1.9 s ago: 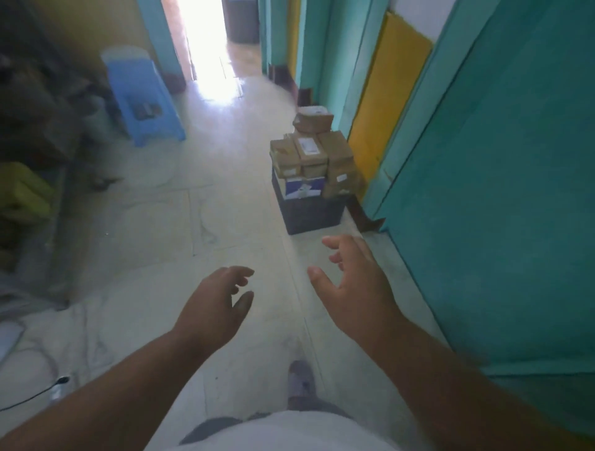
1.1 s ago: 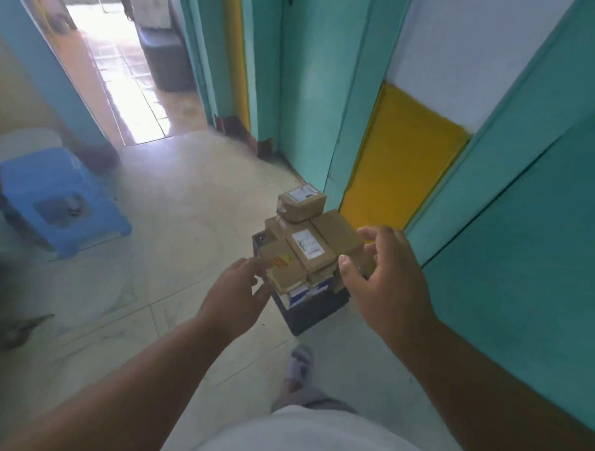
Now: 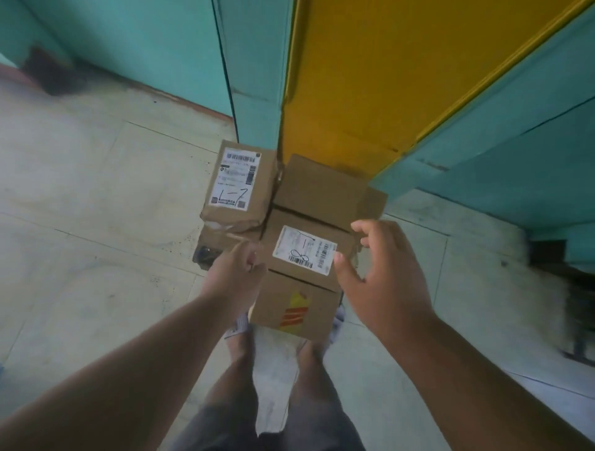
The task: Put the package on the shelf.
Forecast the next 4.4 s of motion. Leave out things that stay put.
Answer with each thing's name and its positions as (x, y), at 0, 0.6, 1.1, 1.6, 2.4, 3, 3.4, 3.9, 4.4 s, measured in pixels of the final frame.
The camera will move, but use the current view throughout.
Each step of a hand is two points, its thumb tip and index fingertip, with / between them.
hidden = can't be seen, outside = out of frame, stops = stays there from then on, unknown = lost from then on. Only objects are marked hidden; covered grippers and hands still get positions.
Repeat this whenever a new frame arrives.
flat cardboard box labeled 1-8: (305, 250) (310, 247) (335, 232) (259, 178) (257, 203) (266, 204) (365, 213) outside outside
flat cardboard box with small red sticker: (321, 192) (321, 192) (321, 192) (321, 192) (319, 198) (377, 176) outside outside outside
left hand: (263, 265)/(266, 256) (269, 254)/(270, 251) (304, 227)/(293, 208) (276, 207)/(264, 195) (269, 223)/(256, 217) (263, 230)/(255, 215) (353, 276)/(352, 225) outside outside
right hand: (338, 255)/(354, 227) (335, 252)/(346, 238) (380, 234)/(392, 218) (349, 210)/(347, 218) (342, 208)/(359, 187) (407, 212)/(424, 213) outside outside outside

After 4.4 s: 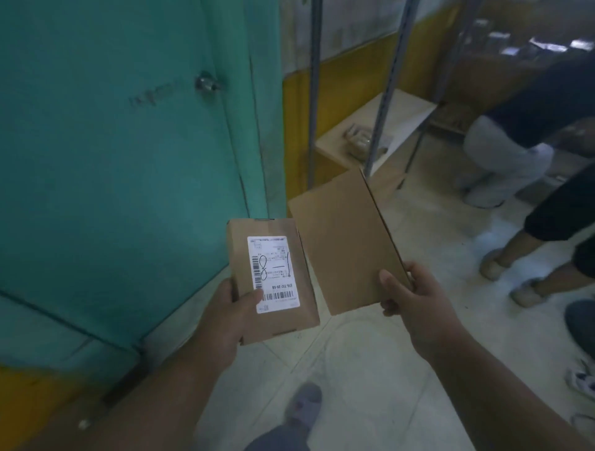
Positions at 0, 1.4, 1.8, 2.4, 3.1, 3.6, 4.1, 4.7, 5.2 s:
flat cardboard box labeled 1-8: (272, 278) (476, 103) (468, 106) (475, 138) (473, 145) (465, 139) (460, 141) (410, 200) (380, 204)
flat cardboard box with small red sticker: (349, 241) (528, 71) (497, 72) (482, 102) (461, 120) (468, 123) (460, 131) (406, 186) (381, 184)
left hand: (263, 291)/(258, 275) (464, 107)/(459, 110) (459, 114)/(450, 113) (460, 154)/(452, 157) (454, 163)/(451, 167) (451, 157)/(443, 161) (449, 169)/(440, 172) (402, 220)/(395, 227) (375, 222)/(372, 230)
right hand: (381, 274)/(383, 273) (540, 94)/(539, 94) (506, 90)/(507, 87) (486, 105)/(477, 103) (460, 107)/(446, 105) (464, 116)/(449, 113) (460, 134)/(437, 131) (411, 190)/(404, 184) (387, 188)/(386, 181)

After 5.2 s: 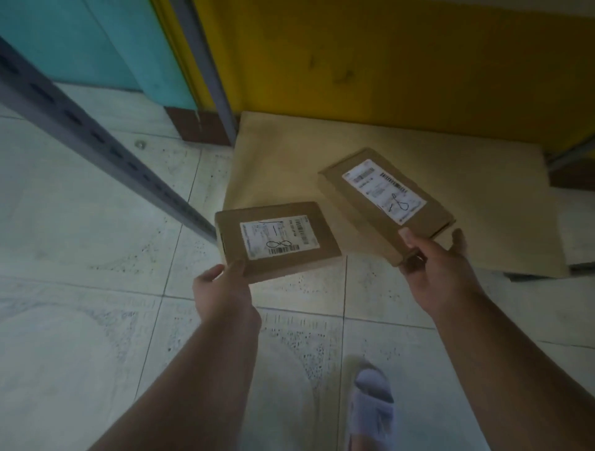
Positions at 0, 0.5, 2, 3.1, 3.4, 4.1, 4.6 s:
flat cardboard box labeled 1-8: (278, 240) (270, 190) (272, 185) stops
flat cardboard box with small red sticker: (386, 203) (358, 178) (332, 186) stops
left hand: (240, 260)/(228, 267) (275, 217)/(268, 215) (105, 405)/(94, 399) unknown
right hand: (400, 234)/(444, 220) (373, 203)/(387, 198) (145, 327)/(163, 285) unknown

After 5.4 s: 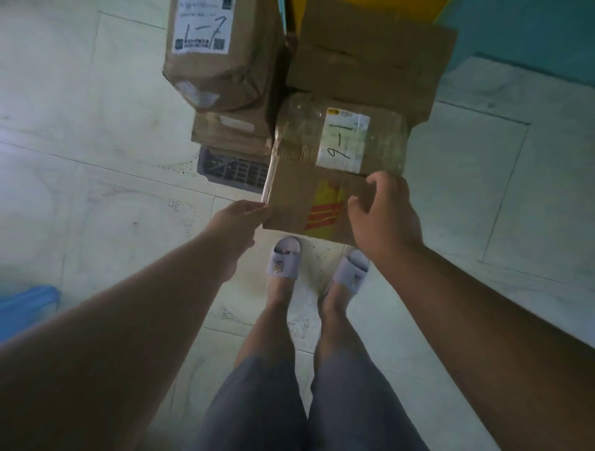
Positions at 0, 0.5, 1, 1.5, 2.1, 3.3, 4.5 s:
cardboard box with yellow and red tape: (314, 203) (301, 207) (387, 218) hidden hidden hidden hidden
left hand: (272, 217)/(268, 209) (219, 181)/(236, 218) (159, 179)/(255, 220) unknown
right hand: (354, 190)/(369, 174) (364, 182)/(363, 167) outside unknown

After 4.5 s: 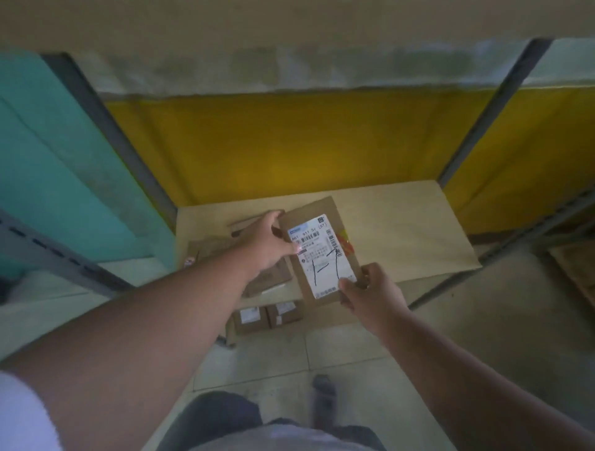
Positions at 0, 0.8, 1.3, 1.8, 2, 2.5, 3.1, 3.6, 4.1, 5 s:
cardboard box with yellow and red tape: (319, 251) (310, 237) (305, 235) stops
left hand: (301, 251)/(283, 213) (296, 232)/(281, 202) (266, 275)/(253, 253) outside outside outside outside outside outside outside
right hand: (340, 280)/(350, 277) (327, 252)/(339, 244) (293, 252)/(296, 237) outside outside outside unknown

